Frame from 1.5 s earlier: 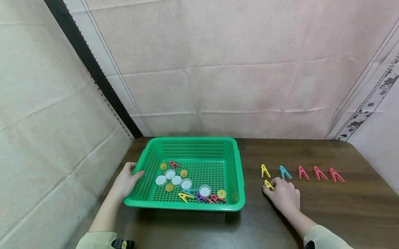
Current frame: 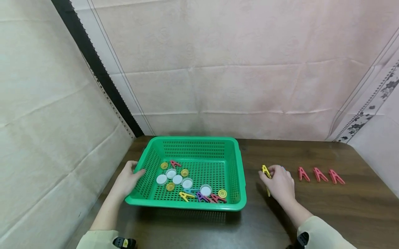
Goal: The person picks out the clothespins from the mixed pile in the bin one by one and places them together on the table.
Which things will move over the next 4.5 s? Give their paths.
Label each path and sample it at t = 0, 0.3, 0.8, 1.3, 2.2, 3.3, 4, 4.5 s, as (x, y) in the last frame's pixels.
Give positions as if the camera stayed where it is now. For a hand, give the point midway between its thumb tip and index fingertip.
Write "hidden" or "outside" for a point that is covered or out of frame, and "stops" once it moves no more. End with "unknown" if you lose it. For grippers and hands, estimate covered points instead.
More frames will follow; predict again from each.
right hand: (262, 171) (252, 154) (229, 143) (215, 142) (200, 138) (183, 141) (177, 147) (177, 150)

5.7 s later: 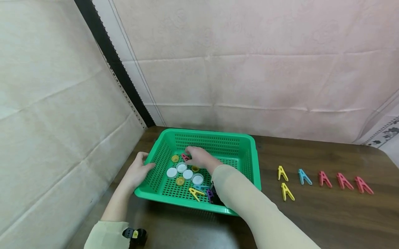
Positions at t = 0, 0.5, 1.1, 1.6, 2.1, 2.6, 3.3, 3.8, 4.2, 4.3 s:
red clothespin: (186, 158) (185, 161) (187, 159) (191, 157) (199, 152) (220, 149) (245, 152) (274, 160) (287, 174) (291, 176)
right hand: (182, 158) (182, 162) (185, 158) (189, 157) (198, 152) (219, 148) (246, 153) (274, 162) (289, 175) (292, 178)

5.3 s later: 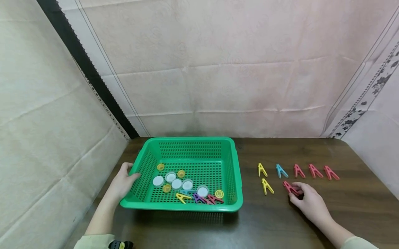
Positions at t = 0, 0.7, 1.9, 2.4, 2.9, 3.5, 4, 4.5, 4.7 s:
right hand: (289, 190) (287, 189) (281, 167) (246, 155) (219, 157) (189, 162) (181, 157) (177, 152) (178, 154)

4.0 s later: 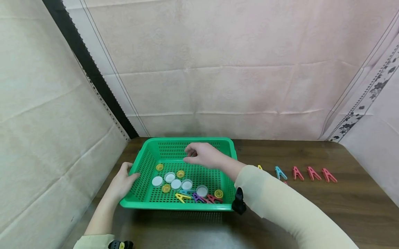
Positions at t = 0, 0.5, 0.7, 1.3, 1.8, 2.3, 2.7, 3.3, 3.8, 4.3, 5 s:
yellow clothespin: (182, 197) (182, 197) (182, 197) (182, 197) (182, 197) (181, 199) (178, 199) (175, 197) (172, 196) (172, 198) (171, 192)
right hand: (182, 157) (178, 153) (178, 155) (176, 175) (175, 191) (177, 197) (175, 196) (172, 197) (166, 199) (166, 201) (166, 191)

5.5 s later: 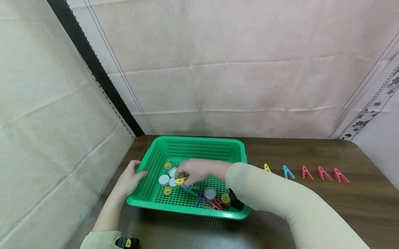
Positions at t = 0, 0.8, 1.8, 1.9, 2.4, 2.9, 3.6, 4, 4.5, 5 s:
yellow clothespin: (181, 181) (211, 173) (257, 169) (263, 170) (296, 180) (313, 186) (317, 190) stops
right hand: (177, 183) (207, 176) (251, 171) (258, 172) (290, 179) (306, 185) (311, 190) (311, 188) (311, 187) (298, 164)

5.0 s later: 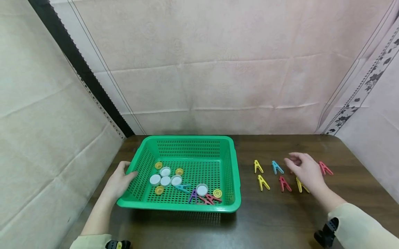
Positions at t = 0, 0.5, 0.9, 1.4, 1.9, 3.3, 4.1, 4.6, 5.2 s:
blue clothespin: (183, 187) (183, 187) (183, 187) (183, 187) (183, 187) (181, 188) (177, 183) (177, 176) (202, 174)
right hand: (285, 158) (236, 155) (207, 159) (191, 159) (176, 167) (180, 189) (176, 185) (178, 178) (203, 176)

